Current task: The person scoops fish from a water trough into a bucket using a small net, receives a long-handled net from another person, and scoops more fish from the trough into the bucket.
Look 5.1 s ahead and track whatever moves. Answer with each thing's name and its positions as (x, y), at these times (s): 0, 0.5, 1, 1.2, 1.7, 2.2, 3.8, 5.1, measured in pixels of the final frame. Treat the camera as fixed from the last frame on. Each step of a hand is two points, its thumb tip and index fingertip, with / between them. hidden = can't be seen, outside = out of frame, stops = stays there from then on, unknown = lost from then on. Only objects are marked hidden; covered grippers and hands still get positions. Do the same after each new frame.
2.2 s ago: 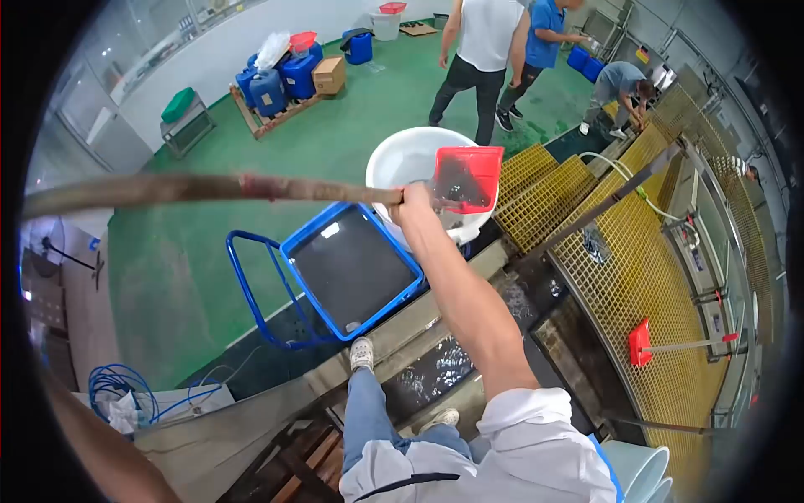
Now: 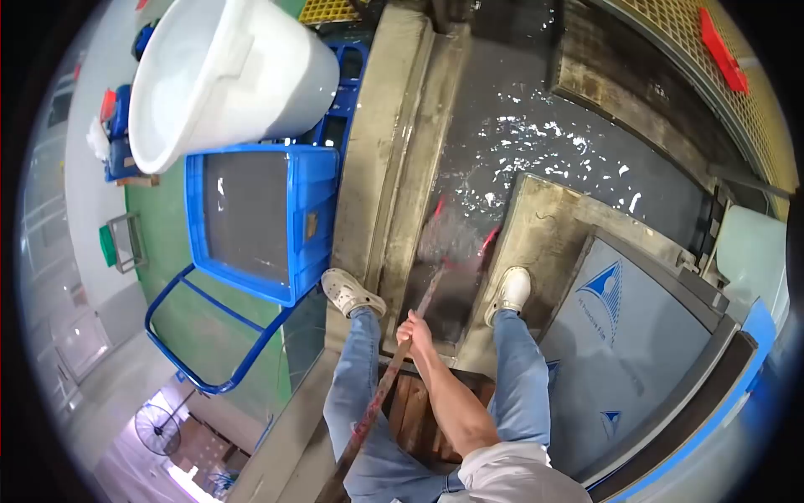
red scoop with long wooden handle: hidden hidden hidden hidden hidden hidden (477, 265) (51, 214)

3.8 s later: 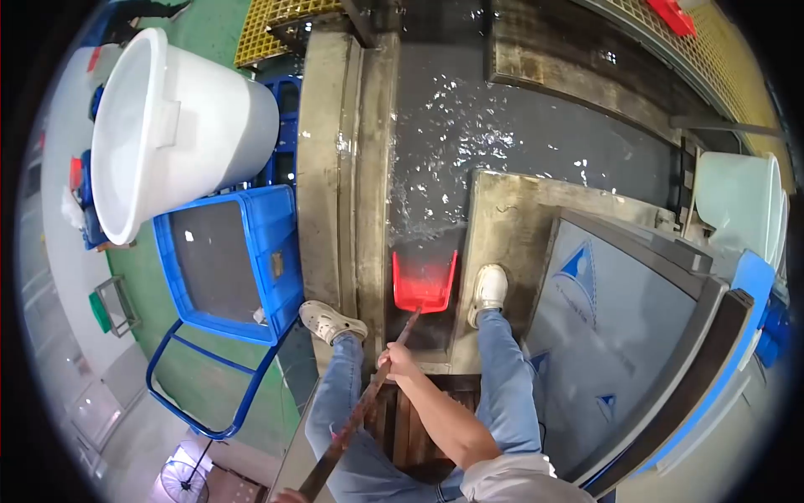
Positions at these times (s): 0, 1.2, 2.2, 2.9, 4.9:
red scoop with long wooden handle: (423, 280) (57, 357) hidden hidden hidden
right hand: (387, 335)/(388, 341) (288, 317)/(288, 325) unknown

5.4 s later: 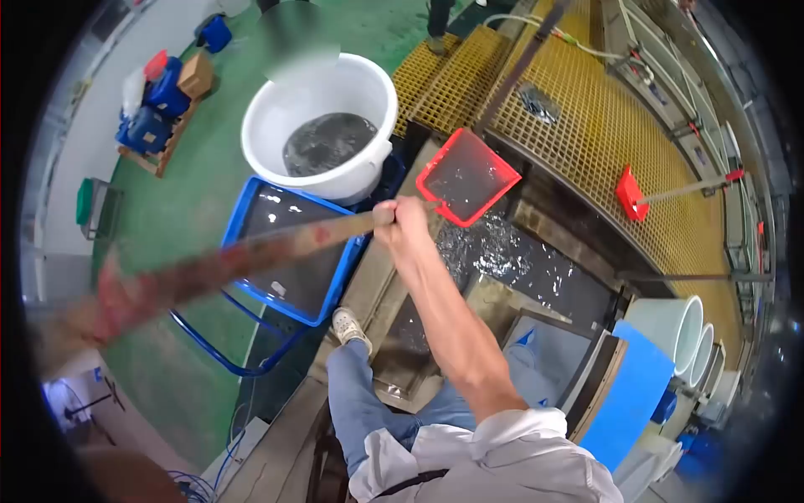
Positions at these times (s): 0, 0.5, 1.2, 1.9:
red scoop with long wooden handle: (466, 177) (176, 121) (376, 52) (466, 314)
right hand: (398, 194)/(399, 199) (233, 144)/(232, 142) (303, 190)/(312, 191) (413, 353)/(414, 353)

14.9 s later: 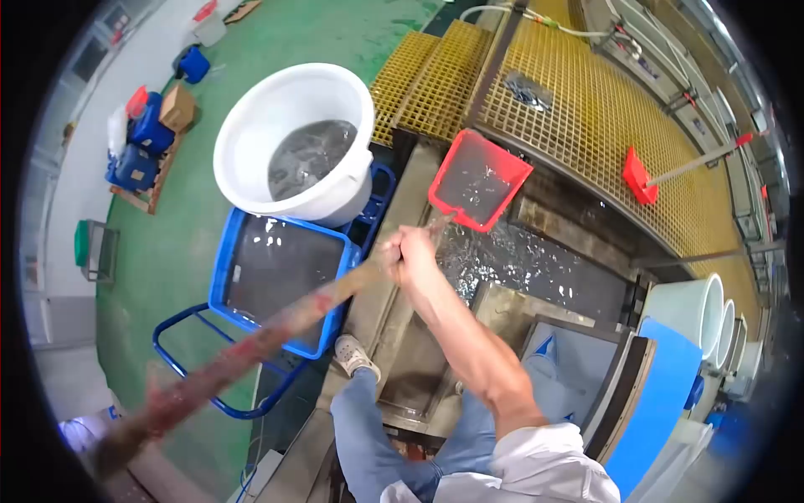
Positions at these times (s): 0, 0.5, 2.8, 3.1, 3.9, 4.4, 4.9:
red scoop with long wooden handle: (479, 180) (116, 162) (480, 260) (482, 211) (294, 145) (177, 120) (385, 116)
right hand: (402, 228)/(400, 227) (187, 192)/(192, 183) (438, 300)/(438, 301) (438, 248)/(437, 247) unknown

